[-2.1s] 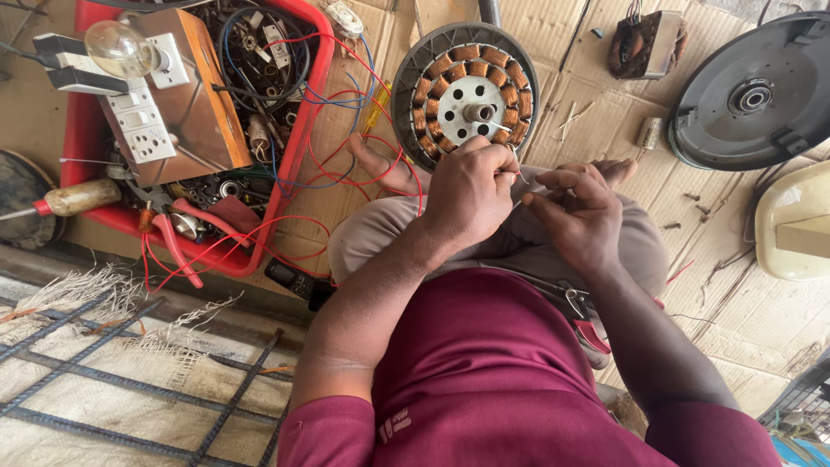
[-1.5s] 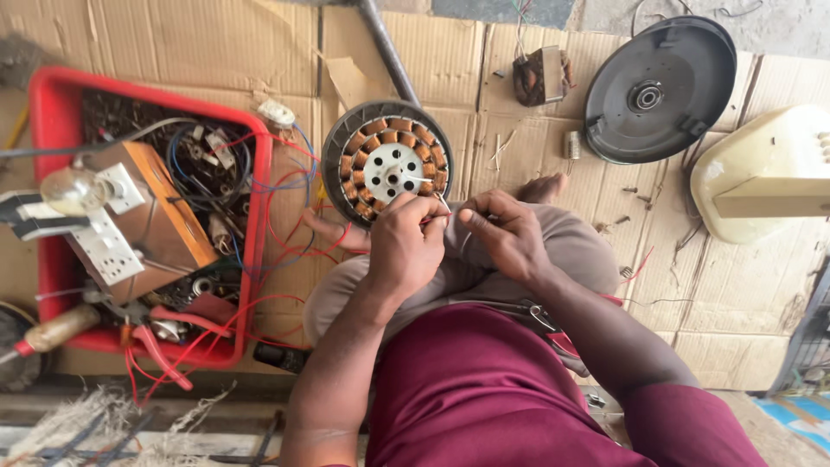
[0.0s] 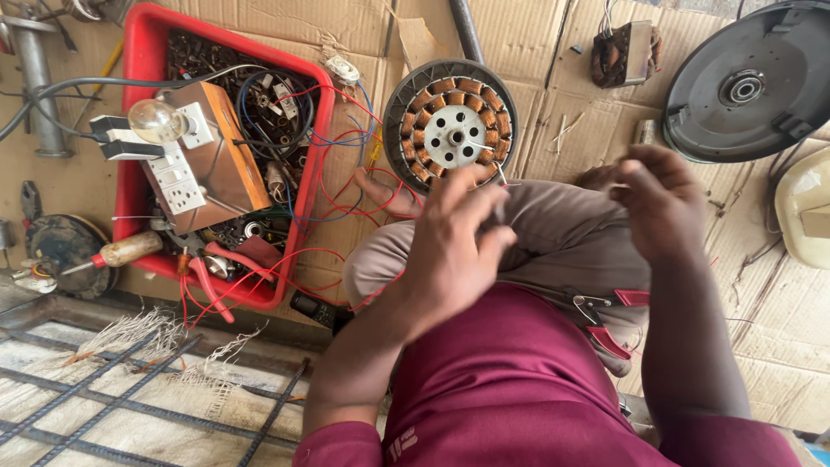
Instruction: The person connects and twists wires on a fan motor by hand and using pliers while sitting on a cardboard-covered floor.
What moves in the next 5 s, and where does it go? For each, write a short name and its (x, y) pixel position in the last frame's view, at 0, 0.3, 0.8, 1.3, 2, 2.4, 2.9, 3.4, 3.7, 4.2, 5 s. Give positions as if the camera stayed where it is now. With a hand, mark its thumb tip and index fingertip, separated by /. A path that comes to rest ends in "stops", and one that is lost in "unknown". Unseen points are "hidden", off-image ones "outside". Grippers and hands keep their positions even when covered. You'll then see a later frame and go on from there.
short red wire piece: (704, 282) (704, 282) (704, 282) (704, 282) (704, 282) (704, 282) (704, 282) (704, 282) (704, 282) (717, 311) (680, 303)
left hand: (508, 232)/(501, 196) outside/(625, 457) unknown
right hand: (632, 166)/(632, 153) (720, 174)/(724, 169) (679, 171)/(683, 171) (655, 182)/(659, 187) (532, 155)/(535, 139) (512, 146)/(517, 134) (562, 131)/(569, 130) outside (677, 318)/(676, 320) (646, 306)/(647, 312) (664, 289)/(668, 285)

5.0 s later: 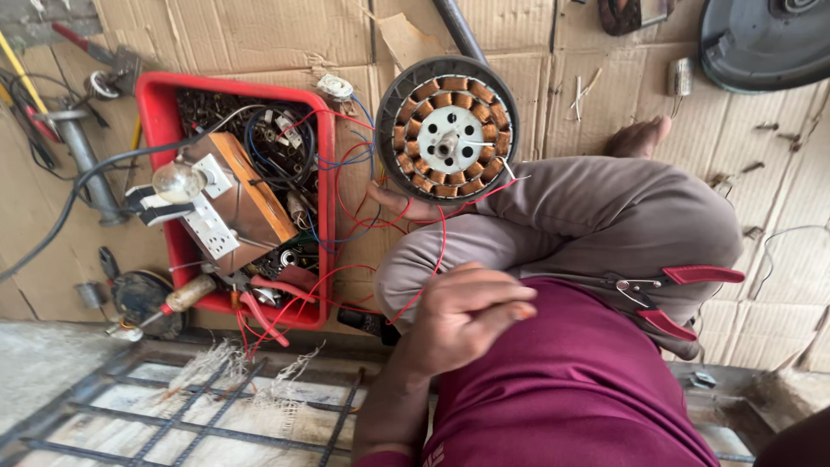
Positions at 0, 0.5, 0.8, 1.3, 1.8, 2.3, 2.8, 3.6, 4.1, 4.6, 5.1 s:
red-handled wire stripper pliers: (651, 293) (651, 293) (656, 302) (669, 314) (715, 246) (649, 228) (658, 253) (585, 217) (574, 220) (573, 219) (571, 212)
short red wire piece: (724, 284) (541, 322) (492, 283) (533, 329) (572, 317) (557, 276) (547, 268) (563, 285) (567, 305) (585, 318) (612, 321)
left hand: (528, 310)/(524, 290) (554, 283)/(567, 259) (502, 273)/(514, 245) (523, 274)/(532, 256) (521, 265)/(524, 246) (505, 246)/(509, 228) (496, 235)/(501, 223) (543, 236)/(546, 222) (549, 242)/(550, 229) (555, 253)/(560, 236) (571, 258)/(570, 236)
right hand: (748, 246)/(753, 240) (600, 318)/(585, 299) (668, 293)/(682, 273) (681, 327)/(683, 309) (740, 275)/(754, 248) (672, 262)/(674, 221) (685, 292)/(685, 245) (597, 255)/(589, 193) (585, 261)/(595, 195) (592, 257)/(594, 203) (587, 244)/(596, 209)

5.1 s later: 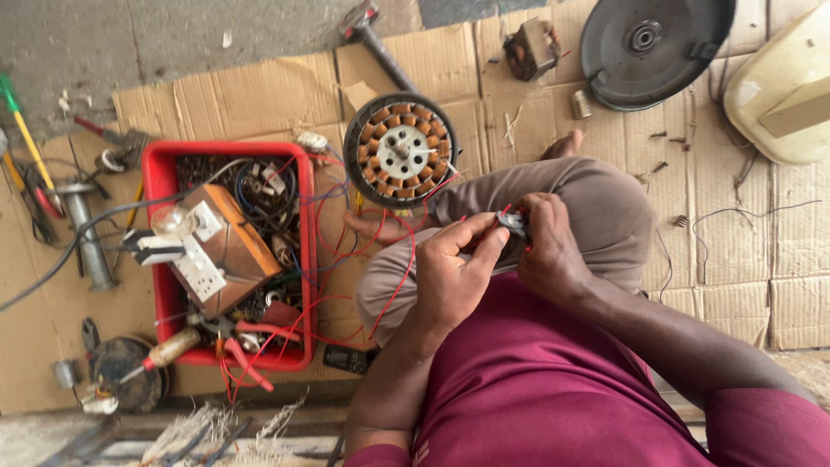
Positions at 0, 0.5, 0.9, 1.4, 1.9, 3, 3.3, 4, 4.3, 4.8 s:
red-handled wire stripper pliers: (516, 226) (494, 234) (532, 213) (627, 220) (600, 264) stops
short red wire piece: (503, 211) (498, 216) (484, 206) (458, 227) (387, 177) (423, 134) stops
left hand: (503, 230)/(499, 214) (520, 247)/(499, 228) (503, 222)/(463, 250) (487, 247)/(483, 220) (382, 197)/(382, 181) (416, 134)/(410, 127) (414, 135)/(409, 126) stops
right hand: (525, 235)/(521, 201) (525, 250)/(525, 208) (526, 247)/(519, 208) (656, 254)/(631, 190) (661, 251)/(652, 244) (447, 136)/(445, 132) (444, 141)/(444, 135) (433, 137)/(437, 130) (429, 138)/(432, 131) (428, 134)/(429, 126)

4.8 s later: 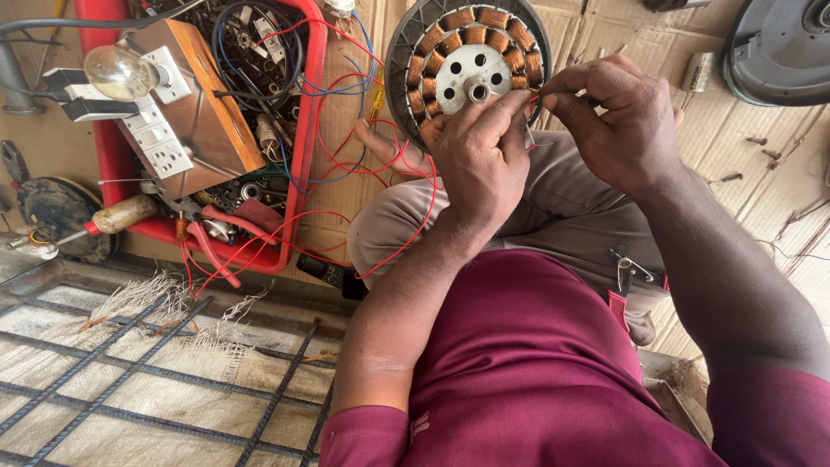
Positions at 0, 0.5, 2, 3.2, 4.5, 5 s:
right hand: (546, 103)/(551, 90) (547, 80)/(558, 75) (549, 78)/(548, 71) (543, 107)/(545, 86) (530, 112)/(536, 86) (555, 82)/(547, 96)

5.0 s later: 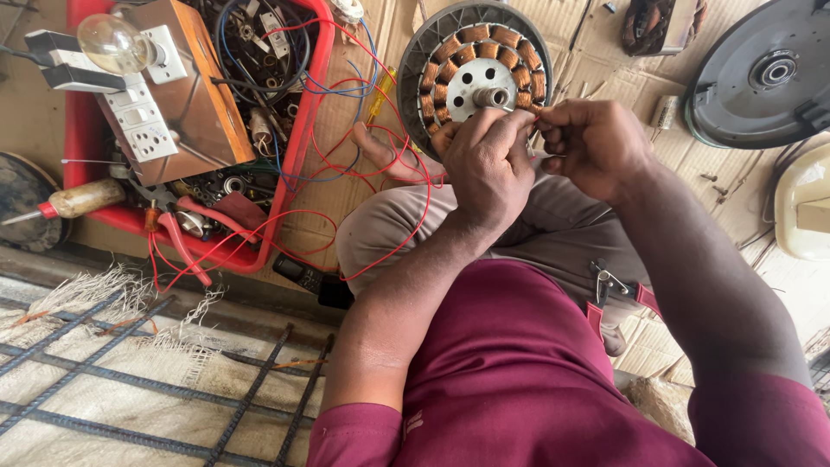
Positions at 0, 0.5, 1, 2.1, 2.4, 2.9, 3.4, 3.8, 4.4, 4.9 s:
right hand: (557, 106)/(550, 118) (539, 132)/(551, 107) (558, 108)/(550, 118) (576, 117)/(560, 124) (542, 138)/(548, 110) (557, 114)/(551, 127) (539, 130)/(549, 113) (565, 115)/(551, 123) (553, 120)/(551, 119) (552, 131)/(554, 106)

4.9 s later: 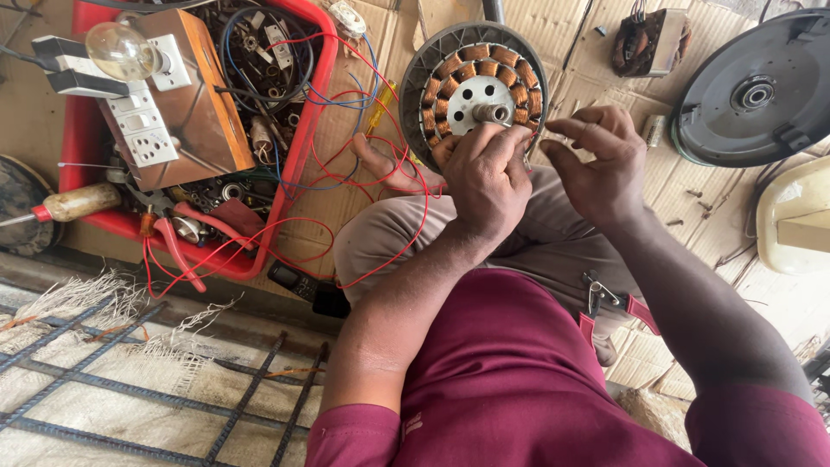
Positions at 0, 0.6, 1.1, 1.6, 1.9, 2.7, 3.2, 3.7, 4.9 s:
right hand: (551, 146)/(553, 122) (560, 132)/(547, 138) (544, 144)/(549, 128) (563, 148)/(561, 125) (538, 150)/(549, 129) (543, 151)/(553, 129) (577, 142)/(557, 140) (544, 156)/(552, 132) (546, 156)/(554, 135)

